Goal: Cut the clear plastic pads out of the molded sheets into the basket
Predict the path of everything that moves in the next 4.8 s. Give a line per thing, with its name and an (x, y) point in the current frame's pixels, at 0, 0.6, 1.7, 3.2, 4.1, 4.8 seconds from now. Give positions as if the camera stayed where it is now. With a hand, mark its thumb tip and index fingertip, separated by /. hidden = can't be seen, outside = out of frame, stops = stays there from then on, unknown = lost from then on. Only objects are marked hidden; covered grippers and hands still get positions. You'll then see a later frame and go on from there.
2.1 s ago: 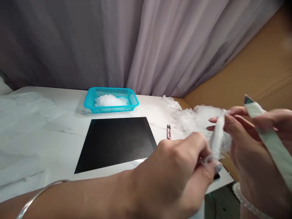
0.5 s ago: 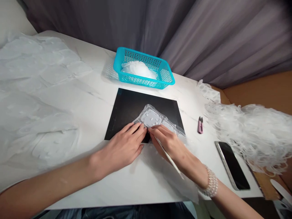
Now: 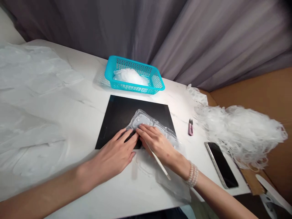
white craft knife: (157, 160) (228, 110) (217, 139) (224, 173) (209, 143) (171, 138)
clear molded plastic sheet: (156, 134) (157, 139) (158, 136) (156, 139) (157, 136) (142, 124)
clear plastic pad: (142, 122) (192, 104) (134, 134) hidden hidden hidden
clear plastic pad: hidden (155, 128) (155, 128) (155, 128) (151, 124) (148, 117)
clear plastic pad: hidden hidden hidden (174, 141) (171, 133) (163, 120)
left hand: (135, 150)/(138, 137) (133, 147)/(140, 136) (125, 122)/(142, 123) (142, 83)/(137, 73) (135, 98)/(135, 97) (146, 141)/(145, 127)
right hand: (142, 137)/(135, 131) (203, 102)/(205, 98) (204, 113)/(185, 130) (199, 152)/(210, 159) (197, 129)/(203, 134) (152, 129)/(148, 128)

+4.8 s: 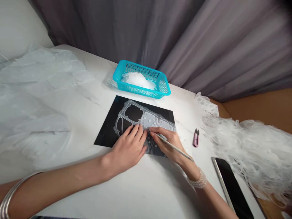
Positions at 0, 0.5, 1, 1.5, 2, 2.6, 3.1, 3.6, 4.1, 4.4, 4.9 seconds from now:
white craft knife: (171, 145) (166, 146) (169, 153) (163, 156) (208, 107) (205, 134) (183, 122) (177, 119) (195, 123) (196, 122) (191, 130)
clear molded plastic sheet: (144, 127) (142, 126) (144, 127) (143, 125) (152, 132) (160, 141) stops
clear plastic pad: (149, 120) (149, 120) (149, 120) (149, 119) (174, 105) (158, 118) (156, 127) (154, 128) (150, 121) (150, 122) (153, 127)
left hand: (145, 145)/(146, 130) (145, 145)/(145, 131) (145, 145)/(146, 130) (145, 143)/(145, 131) (146, 144)/(146, 127) (153, 101)/(158, 123) (158, 125)/(156, 128) (159, 123)/(158, 123) (151, 114)/(154, 110) (149, 115)/(154, 110) (152, 120)/(158, 115)
right hand: (152, 133)/(148, 131) (149, 133)/(144, 132) (154, 135)/(149, 138) (148, 133)/(142, 127) (188, 102)/(186, 100) (178, 123)/(166, 121) (164, 116)/(173, 117) (166, 111)/(174, 114) (163, 119)/(178, 120) (166, 116)/(179, 118) (167, 109)/(178, 121)

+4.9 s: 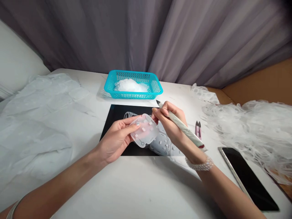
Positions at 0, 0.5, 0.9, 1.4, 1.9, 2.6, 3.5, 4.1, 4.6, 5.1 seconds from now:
white craft knife: (181, 125) (174, 131) (174, 130) (179, 126) (178, 125) (179, 118) (172, 128) (168, 129) (208, 125) outside
clear molded plastic sheet: (159, 142) (159, 142) (159, 142) (159, 142) (159, 142) (159, 142) (159, 142) (159, 142) (150, 137) (147, 133)
clear plastic pad: (144, 130) (143, 132) (144, 132) (143, 131) (142, 130) (129, 114) (138, 127) (133, 130) (169, 118) hidden
left hand: (143, 123)/(149, 117) (144, 124)/(149, 116) (144, 125)/(150, 118) (142, 123)/(148, 116) (142, 121)/(146, 116) (124, 110)/(126, 103) (138, 117)/(138, 117) (130, 115)/(124, 127) (128, 116)/(130, 116) unknown
right hand: (155, 109)/(167, 119) (148, 116)/(163, 121) (147, 116)/(163, 122) (149, 119)/(166, 119) (150, 119)/(164, 118) (155, 111)/(166, 113) (151, 121)/(160, 121) (143, 124)/(156, 123) (189, 114)/(201, 117) outside

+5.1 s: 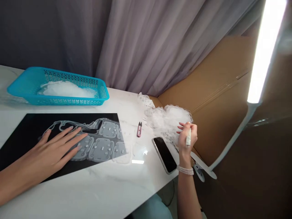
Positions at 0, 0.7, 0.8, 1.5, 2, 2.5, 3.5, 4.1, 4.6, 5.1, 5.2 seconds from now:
white craft knife: (188, 135) (123, 137) (122, 138) (117, 143) (118, 146) (124, 124) (134, 131) (137, 144) (135, 149) (137, 160) (135, 161)
clear molded plastic sheet: (82, 142) (78, 140) (80, 140) (77, 139) (75, 139) (81, 140) (74, 143) stops
clear plastic pad: (109, 129) (109, 129) (109, 129) (109, 129) (109, 129) (106, 125) (97, 131) stops
right hand: (188, 121)/(185, 126) (104, 136)/(104, 135) (104, 138)/(103, 137) (101, 140)/(97, 141) (102, 140)/(95, 138) (109, 126)/(102, 126) (124, 123)/(115, 127) (121, 143)/(118, 141) (121, 146)/(114, 145) (120, 148)/(110, 143) (119, 149)/(110, 144)

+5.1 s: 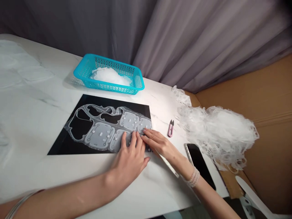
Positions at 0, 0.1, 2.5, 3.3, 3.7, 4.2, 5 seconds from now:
white craft knife: (168, 164) (166, 164) hidden hidden (147, 197) (159, 168) (140, 132)
clear molded plastic sheet: (112, 129) (110, 129) (100, 120) (100, 120) (120, 135) (120, 134) (114, 132)
left hand: (148, 155)/(143, 139) (148, 155)/(143, 139) (134, 105)/(151, 117) (122, 75)/(107, 53) (123, 114)/(122, 113) (129, 111)/(127, 111) (118, 131)/(128, 125)

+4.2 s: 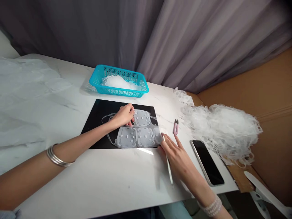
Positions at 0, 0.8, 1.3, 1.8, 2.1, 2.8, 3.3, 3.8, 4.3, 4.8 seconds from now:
white craft knife: (168, 161) (148, 129) (145, 127) (134, 134) (139, 134) (136, 138) (200, 130) (173, 144) (174, 119) (175, 115)
clear molded plastic sheet: (132, 131) (127, 129) (126, 130) (127, 129) (128, 128) (129, 129) (139, 128) (133, 130) stops
clear plastic pad: (142, 118) (139, 116) (139, 116) (139, 116) (139, 116) (140, 115) (170, 120) (152, 113) (151, 126) (154, 125)
left hand: (137, 111)/(136, 112) (129, 129)/(137, 124) (129, 129)/(137, 123) (129, 129)/(135, 122) (129, 128)/(134, 121) (126, 128)/(132, 126) (125, 126)/(134, 125) (149, 111)/(148, 119) (153, 125)/(153, 126) (156, 122)/(150, 129)
right hand: (163, 146)/(160, 148) (137, 120)/(135, 122) (136, 121)/(135, 125) (132, 124)/(129, 127) (134, 123)/(131, 124) (140, 127)/(128, 117) (180, 118)/(181, 112) (158, 127)/(154, 118) (159, 115)/(170, 117) (161, 114)/(170, 113)

